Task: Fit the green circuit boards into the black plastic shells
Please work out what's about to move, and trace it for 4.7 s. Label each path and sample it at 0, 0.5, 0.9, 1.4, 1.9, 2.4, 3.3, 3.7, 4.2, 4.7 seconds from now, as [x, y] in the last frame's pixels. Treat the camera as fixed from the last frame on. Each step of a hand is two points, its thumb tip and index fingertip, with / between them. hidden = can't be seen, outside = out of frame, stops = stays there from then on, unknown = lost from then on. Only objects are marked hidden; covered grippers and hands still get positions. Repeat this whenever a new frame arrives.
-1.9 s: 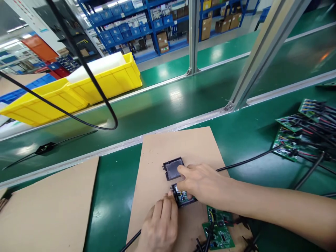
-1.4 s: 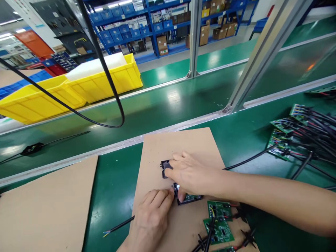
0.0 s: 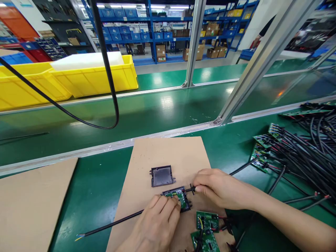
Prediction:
green circuit board with cables: [177, 200] [177, 199] [178, 197] [183, 199] [173, 195] [107, 125] stops
black plastic shell: [177, 201] [176, 200] [178, 199] [184, 201] [177, 198] [107, 125] stops
black plastic shell: [162, 176] [162, 176] [162, 176] [162, 176] [162, 176] [162, 176] [176, 195] [174, 200] [173, 198] [173, 198]
green circuit board with cables: [207, 221] [207, 221] [207, 221] [207, 221] [207, 221] [207, 221] [184, 205] [175, 199] [172, 197] [172, 197]
left hand: [168, 219]/[181, 207] [168, 220]/[181, 209] [178, 229]/[184, 198] [167, 223]/[185, 196] [167, 206]/[164, 177] [140, 141]/[138, 128] [182, 215]/[184, 214] [167, 216]/[165, 187] [166, 210]/[168, 187] [160, 203]/[158, 211]
right hand: [200, 188]/[200, 194] [194, 194]/[193, 205] [191, 197]/[192, 202] [196, 193]/[192, 196] [192, 187]/[187, 185] [199, 129]/[195, 124] [187, 216]/[176, 201] [185, 208]/[176, 197] [179, 193]/[176, 195] [181, 194]/[178, 197]

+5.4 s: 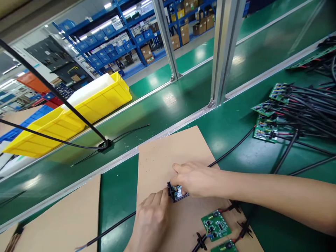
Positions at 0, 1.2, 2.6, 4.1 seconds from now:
green circuit board with cables: [180, 191] [181, 189] [186, 188] [185, 191]
left hand: [162, 200]/[169, 192] [163, 201]/[168, 192] [177, 202]/[191, 197] [181, 204]/[186, 184]
right hand: [185, 187]/[178, 188] [180, 198]/[178, 177] [200, 179]/[202, 185] [197, 182]/[196, 185]

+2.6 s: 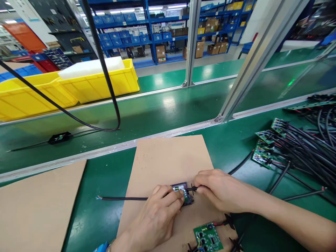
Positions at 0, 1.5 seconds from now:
left hand: [172, 207]/[187, 204] [176, 210]/[186, 189]
right hand: [201, 187]/[202, 194] [195, 190]/[192, 192]

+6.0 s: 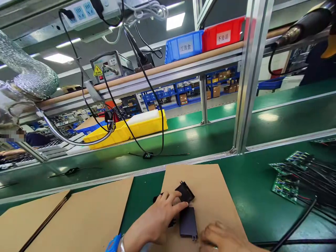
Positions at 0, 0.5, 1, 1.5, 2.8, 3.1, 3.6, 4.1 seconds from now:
green circuit board with cables: hidden [223, 247] [223, 247] [223, 247] [205, 221] [203, 218] [205, 221] [205, 233]
black plastic shell: [188, 222] [183, 231] [182, 225] [184, 225] [205, 209] [204, 212] [202, 216] [201, 224]
black plastic shell: [184, 193] [181, 194] [181, 195] [185, 198] [196, 195] stops
black plastic shell: hidden [158, 208] [158, 202] [158, 197] stops
black plastic shell: [159, 201] [141, 206] [163, 203] hidden [138, 200] stops
left hand: [161, 232]/[188, 205] [142, 210]/[146, 197] [159, 215]/[168, 205] [143, 196]/[142, 195] [201, 220]/[203, 221] [201, 222]/[198, 211] [195, 228]/[196, 208] [195, 240]/[198, 216]
right hand: outside/[201, 249] [194, 241]/[177, 229] [184, 210]/[184, 214] [185, 210]/[189, 210] [214, 215]/[207, 211] [206, 214]/[202, 211] [209, 212]/[206, 210] [210, 225]/[208, 226]

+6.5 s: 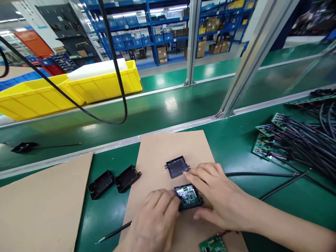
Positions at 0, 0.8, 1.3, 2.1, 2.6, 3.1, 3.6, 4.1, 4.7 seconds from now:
green circuit board with cables: [187, 196] [190, 193] [188, 194] [193, 193] [191, 191] [147, 135] [123, 130] stops
green circuit board with cables: [213, 245] [213, 245] [213, 245] [213, 245] [213, 245] [208, 241] [204, 237] [200, 233] [181, 202]
black plastic shell: [187, 197] [188, 193] [187, 194] [193, 193] [192, 192] [147, 136] [123, 130] stops
black plastic shell: [177, 167] [177, 167] [177, 167] [177, 167] [177, 167] [177, 167] [177, 167] [177, 167] [182, 199]
left hand: [174, 209]/[182, 202] [185, 212]/[193, 203] [181, 209]/[190, 202] [185, 214]/[197, 193] [190, 214]/[198, 195] [144, 142]/[149, 127] [169, 167]/[166, 150] [205, 244]/[202, 220] [180, 221]/[179, 188]
right hand: [192, 212]/[184, 184] [212, 189]/[204, 181] [209, 190]/[211, 196] [205, 191]/[205, 195] [205, 190]/[204, 195] [209, 115]/[205, 117] [220, 207]/[220, 203] [224, 225]/[221, 228] [190, 208]/[187, 204]

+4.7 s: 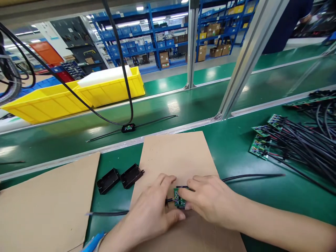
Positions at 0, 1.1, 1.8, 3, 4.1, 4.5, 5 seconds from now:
green circuit board with cables: [181, 197] [188, 201] [188, 201] [183, 199] [191, 197] [189, 192] [188, 193]
black plastic shell: [182, 195] [187, 203] [187, 203] [184, 199] [190, 198] [188, 195] [187, 195]
left hand: [179, 213]/[179, 184] [180, 211]/[183, 189] [172, 200]/[176, 207] [172, 204]/[181, 203] [183, 204]/[193, 205] [185, 210]/[197, 194] [185, 211]/[197, 196]
right hand: [188, 202]/[186, 197] [191, 195]/[192, 195] [189, 198]/[190, 198] [180, 222]/[181, 207] [215, 200]/[209, 204] [210, 198]/[205, 201] [206, 198]/[202, 199]

